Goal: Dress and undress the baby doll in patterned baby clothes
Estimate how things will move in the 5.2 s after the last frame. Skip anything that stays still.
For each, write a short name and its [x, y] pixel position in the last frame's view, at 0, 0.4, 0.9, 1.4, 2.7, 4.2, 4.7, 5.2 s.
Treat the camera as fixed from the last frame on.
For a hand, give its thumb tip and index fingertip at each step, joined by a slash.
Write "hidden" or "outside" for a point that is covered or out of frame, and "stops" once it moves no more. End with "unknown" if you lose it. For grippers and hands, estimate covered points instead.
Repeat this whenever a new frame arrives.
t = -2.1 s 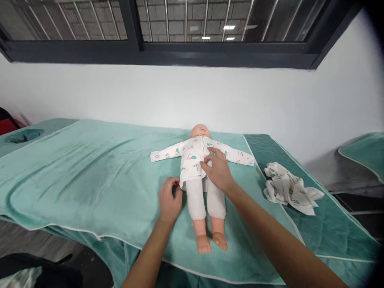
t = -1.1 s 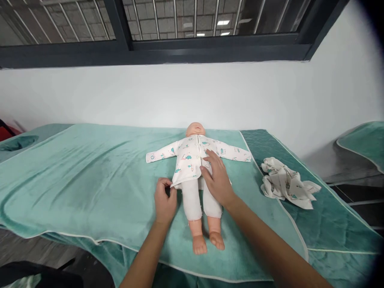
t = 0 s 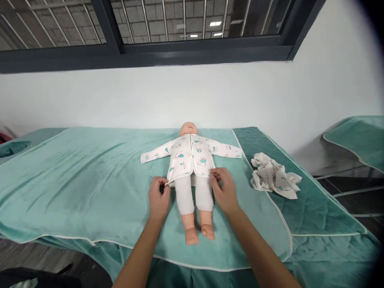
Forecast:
white patterned baby shirt: [191, 156] [191, 158] [191, 155] [197, 147] stops
baby doll: [193, 174] [193, 174] [192, 174] [197, 162] [196, 159] stops
left hand: [166, 185]/[168, 184] [161, 178]/[162, 178] [177, 152]/[179, 154] [184, 142]/[185, 142] [159, 145]/[158, 144] [150, 147]/[147, 145] [153, 147]/[147, 141] [159, 147]/[154, 141]
right hand: [214, 176]/[210, 173] [224, 166]/[224, 163] [206, 149]/[205, 154] [213, 142]/[212, 144] [229, 146]/[231, 144] [242, 148]/[248, 147] [236, 147]/[242, 143] [235, 147]/[242, 141]

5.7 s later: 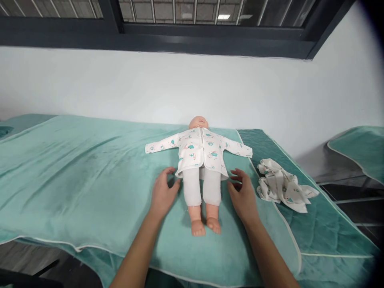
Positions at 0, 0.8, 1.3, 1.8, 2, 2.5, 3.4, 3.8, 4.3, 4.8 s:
white patterned baby shirt: [202, 150] [203, 151] [203, 139] [203, 147] [203, 148] [200, 166] stops
white patterned baby pants: [284, 186] [284, 186] [284, 186] [284, 186] [284, 186] [282, 187] [299, 193] [305, 244] hidden hidden
left hand: [178, 179]/[175, 168] [178, 176]/[177, 167] [184, 151]/[183, 156] [163, 167]/[156, 165] [168, 171]/[165, 169] [215, 240]/[216, 221] [214, 234]/[218, 215] [244, 205]/[236, 160] unknown
right hand: [228, 180]/[234, 168] [230, 176]/[228, 167] [220, 158]/[219, 162] [237, 170]/[236, 173] [257, 179]/[255, 171] [280, 174]/[280, 169] [286, 161]/[285, 163] unknown

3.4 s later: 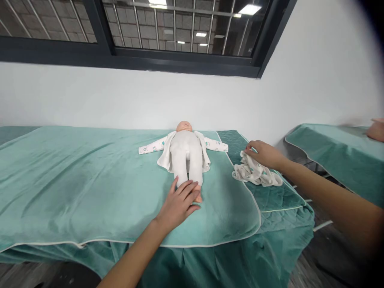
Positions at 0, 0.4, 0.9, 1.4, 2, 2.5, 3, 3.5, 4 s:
white patterned baby pants: [256, 170] [222, 167] [176, 217] [132, 217] [182, 197] [167, 203] [179, 199] [182, 195] [185, 197]
left hand: [199, 207]/[202, 192] [205, 164]/[202, 143] [173, 77]/[175, 100] [138, 104]/[146, 102] [158, 145]/[161, 155] [183, 163]/[186, 167] [184, 167]/[188, 171] [180, 169]/[182, 162] [185, 190]/[188, 177]
right hand: [246, 150]/[247, 152] [235, 133]/[232, 137] [240, 130]/[231, 126] [185, 185]/[201, 175] [209, 133]/[212, 136] [186, 166]/[187, 171] [185, 181]/[183, 190] [194, 166]/[184, 170] [196, 163]/[189, 161]

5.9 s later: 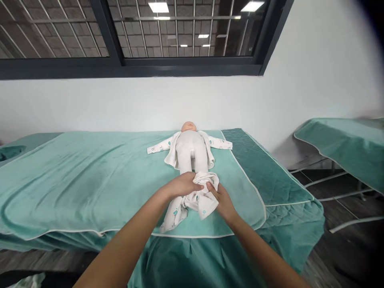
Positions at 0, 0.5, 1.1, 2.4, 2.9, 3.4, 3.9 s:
white patterned baby pants: [196, 200] [192, 186] [191, 178] [187, 181] [188, 180] [196, 185] [202, 192]
left hand: [205, 187]/[206, 186] [199, 176]/[199, 171] [194, 160]/[193, 158] [188, 159]/[188, 162] [187, 161]/[188, 161] [189, 169]/[189, 172] [189, 192]/[190, 189]
right hand: [208, 183]/[205, 179] [212, 172]/[213, 172] [208, 162]/[208, 163] [190, 166]/[189, 166] [188, 170]/[188, 169] [193, 170]/[195, 169] [195, 178]/[193, 178]

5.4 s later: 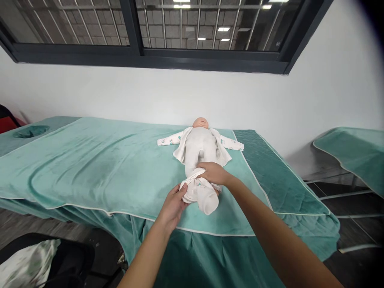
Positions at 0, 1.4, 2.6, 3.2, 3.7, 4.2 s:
white patterned baby pants: [200, 190] [198, 178] [198, 176] stops
left hand: [188, 184]/[192, 183] [185, 174]/[183, 178] [185, 175]/[184, 173] [182, 170]/[186, 164] [184, 165]/[184, 164] [182, 160]/[183, 159]
right hand: [197, 176]/[199, 174] [198, 163]/[201, 166] [198, 165]/[201, 166] [200, 164]/[203, 167] [200, 158]/[203, 163] [199, 159]/[201, 161]

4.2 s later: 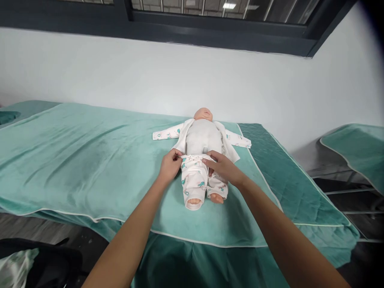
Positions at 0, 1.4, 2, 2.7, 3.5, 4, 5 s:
white patterned baby pants: [201, 178] [197, 169] [198, 171] [201, 167] stops
baby doll: [203, 147] [199, 144] [200, 143] [202, 142] [201, 140] stops
left hand: [182, 159]/[183, 158] [178, 141]/[180, 141] [180, 148]/[182, 147] [186, 141]/[186, 141] [188, 132]/[184, 133] [187, 134]/[186, 139] [185, 146]/[185, 141]
right hand: [203, 160]/[205, 162] [210, 144]/[217, 151] [212, 135]/[214, 138] [219, 148]/[220, 147] [215, 144]/[217, 145] [218, 147]/[220, 146] [218, 147]/[221, 147]

